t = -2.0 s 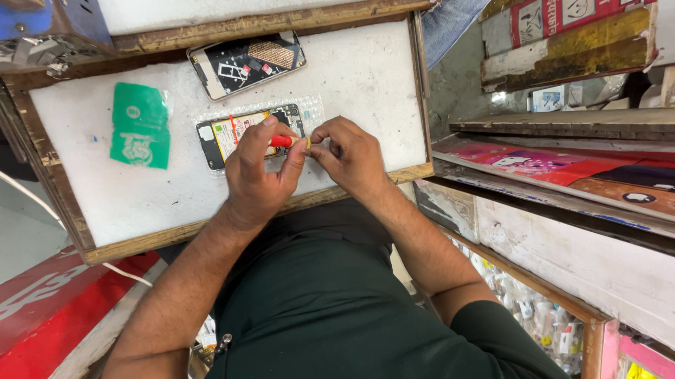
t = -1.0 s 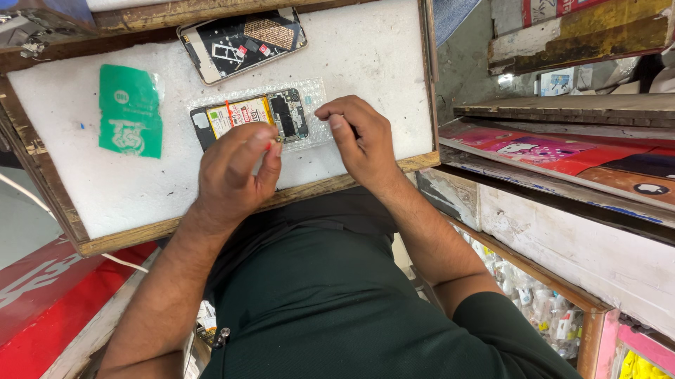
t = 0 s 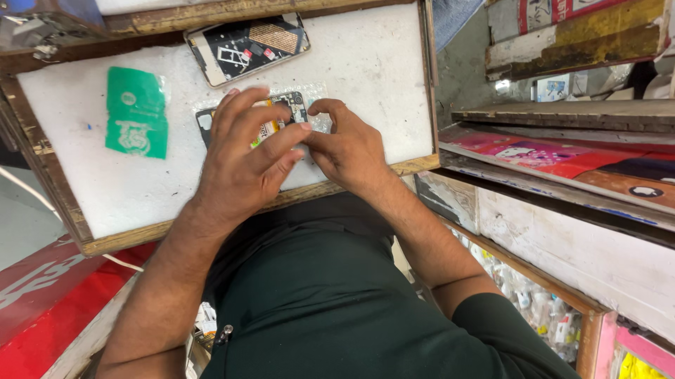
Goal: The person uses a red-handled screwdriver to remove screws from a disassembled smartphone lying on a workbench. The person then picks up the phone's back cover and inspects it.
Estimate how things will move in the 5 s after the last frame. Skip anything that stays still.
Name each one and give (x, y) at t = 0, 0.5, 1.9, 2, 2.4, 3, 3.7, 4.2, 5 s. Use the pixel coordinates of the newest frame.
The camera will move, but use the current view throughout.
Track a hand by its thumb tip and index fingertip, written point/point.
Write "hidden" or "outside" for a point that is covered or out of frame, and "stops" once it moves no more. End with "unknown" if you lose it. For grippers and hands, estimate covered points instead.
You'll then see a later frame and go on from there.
red-handled screwdriver: hidden hidden hidden hidden (154, 46) (165, 52) (161, 54) (159, 54) (216, 45)
left hand: (297, 151)/(302, 127) (296, 145)/(303, 122) (292, 143)/(310, 125) (290, 146)/(303, 115) (179, 38)/outside (189, 43)/outside (189, 46)/outside (183, 46)/outside (219, 72)/(214, 70)
right hand: (313, 149)/(299, 135) (315, 146)/(299, 133) (321, 142)/(306, 129) (321, 141)/(303, 128) (327, 129)/(305, 118) (325, 126)/(308, 118) stops

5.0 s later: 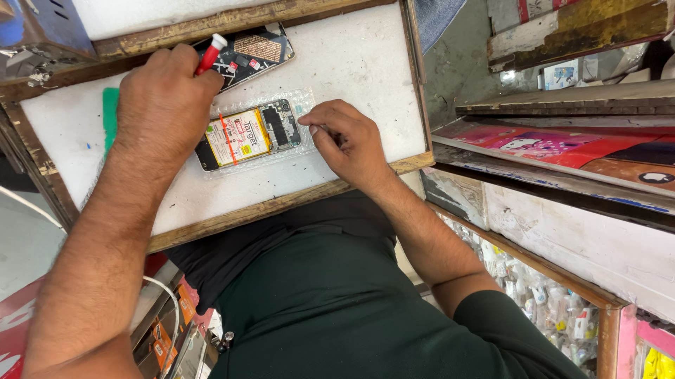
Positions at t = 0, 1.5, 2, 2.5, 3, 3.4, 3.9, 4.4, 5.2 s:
red-handled screwdriver: (209, 59) (201, 47) (185, 41) (170, 40) (167, 40) (174, 39) (215, 65) (283, 125) (190, 117)
left hand: (213, 84)/(208, 83) (225, 71)/(221, 64) (215, 63)/(210, 61) (197, 69)/(191, 61) (182, 63)/(181, 55) (181, 53)/(181, 57) (240, 100)/(235, 95) (281, 144)/(282, 138) (216, 124)/(160, 90)
right hand: (316, 129)/(304, 122) (318, 123)/(306, 118) (318, 123)/(306, 118) (318, 126)/(306, 118) (319, 125)/(306, 118) (319, 122)/(305, 117) (316, 126)/(302, 119) (315, 136)/(297, 126) (295, 145)/(294, 130)

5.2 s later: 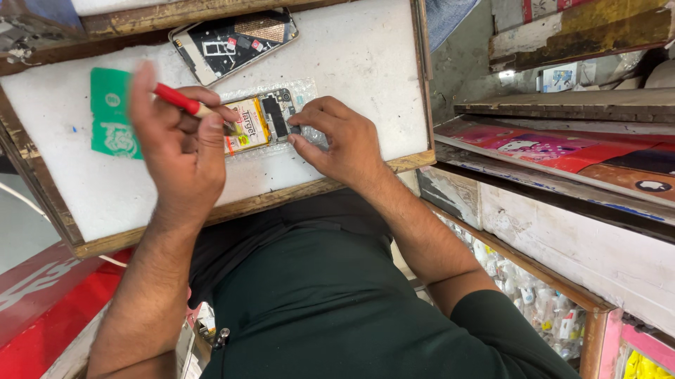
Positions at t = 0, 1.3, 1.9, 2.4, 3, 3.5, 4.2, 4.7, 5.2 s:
red-handled screwdriver: (185, 103) (254, 109) (240, 104) (221, 94) (211, 106) (214, 108) (270, 117) (282, 129) (266, 134)
left hand: (212, 111)/(153, 72) (283, 120)/(235, 75) (272, 113)/(215, 73) (255, 102)/(189, 66) (244, 112)/(179, 79) (247, 112)/(175, 80) (299, 125)/(250, 87) (315, 135)/(270, 108) (296, 135)/(255, 114)
right hand: (293, 137)/(292, 121) (323, 129)/(301, 120) (291, 149)/(293, 125) (310, 134)/(308, 123) (295, 142)/(292, 135) (316, 129)/(323, 127) (305, 139)/(315, 129) (305, 137)/(316, 125) (324, 123)/(316, 112)

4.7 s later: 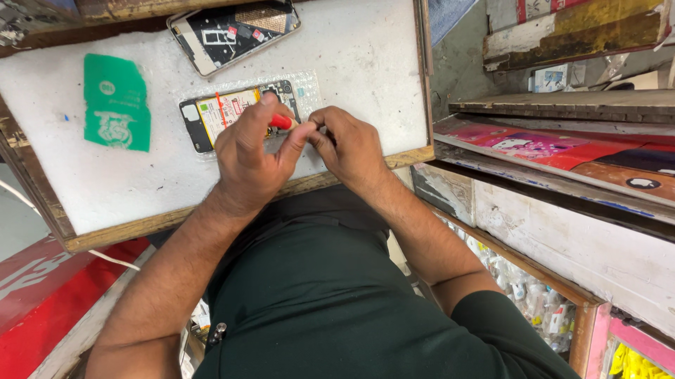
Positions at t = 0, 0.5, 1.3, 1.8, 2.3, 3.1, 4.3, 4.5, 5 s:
red-handled screwdriver: (282, 122) (265, 127) (279, 130) hidden hidden hidden (261, 106) (140, 43) (140, 49)
left hand: (314, 129)/(271, 100) (295, 129)/(255, 106) (299, 134)/(275, 106) (295, 144)/(315, 121) (286, 136)/(310, 111) (298, 125)/(304, 99) (272, 107)/(260, 87) (166, 40)/outside (163, 45)/(93, 4)
right hand: (303, 132)/(314, 120) (322, 117)/(315, 107) (310, 133)/(297, 122) (309, 134)/(302, 119) (301, 138)/(301, 121) (301, 136)/(299, 117) (302, 136)/(297, 120) (305, 130)/(299, 116) (314, 118)/(307, 103)

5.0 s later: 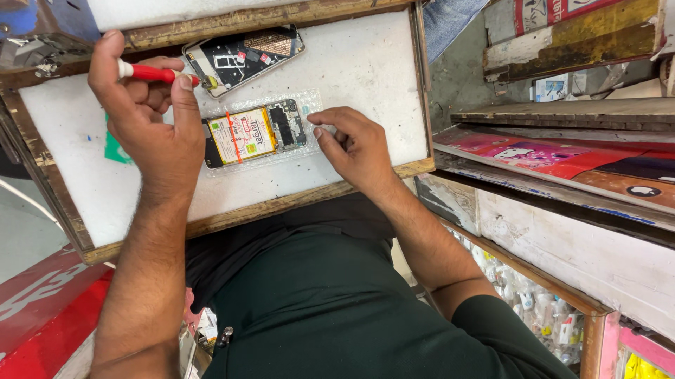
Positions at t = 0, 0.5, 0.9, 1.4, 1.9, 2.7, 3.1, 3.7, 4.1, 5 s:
red-handled screwdriver: (156, 74) (146, 61) (148, 64) (166, 44) (189, 45) (202, 87) (205, 98) (224, 103) (232, 107) (192, 81)
left hand: (177, 69)/(116, 35) (164, 60)/(100, 11) (168, 62)/(105, 16) (204, 73)/(199, 65) (217, 76)/(208, 72) (236, 118)/(230, 113) (242, 125)/(236, 118) (254, 133)/(247, 127) (260, 135)/(251, 130) (223, 118)/(217, 98)
right hand: (318, 132)/(311, 119) (319, 132)/(312, 120) (318, 132)/(311, 121) (318, 131)/(311, 120) (318, 132)/(310, 121) (322, 135)/(309, 124) (323, 143)/(301, 131) (318, 147)/(302, 131) (323, 151)/(308, 136) (327, 134)/(318, 122)

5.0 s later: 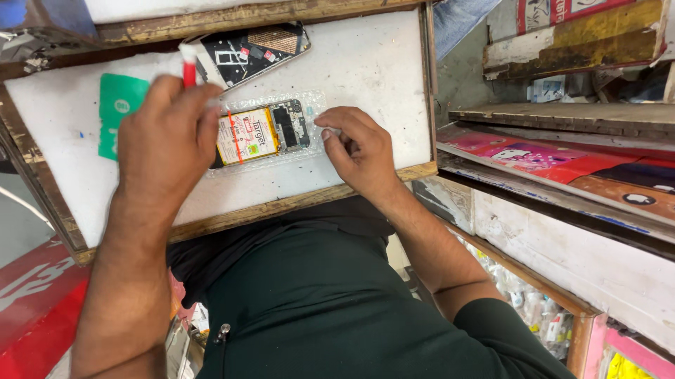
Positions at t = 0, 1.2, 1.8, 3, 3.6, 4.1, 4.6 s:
red-handled screwdriver: (190, 74) (291, 177) (192, 140) (233, 164) (250, 165) hidden hidden
opened smartphone with exposed battery: (254, 134) (302, 132) (295, 132) (298, 131) stops
clear bubble wrap sheet: (266, 132) (288, 111) (270, 134) (275, 132) stops
left hand: (221, 113)/(216, 93) (303, 202)/(302, 180) (221, 139)/(156, 110) (259, 160)/(224, 150) (255, 176)/(244, 163) (248, 169)/(252, 144) (258, 168)/(256, 138)
right hand: (328, 132)/(319, 120) (284, 157)/(301, 89) (304, 164)/(261, 117) (288, 163)/(262, 137) (286, 162)/(263, 137) (283, 160)/(264, 133) (277, 166)/(267, 143)

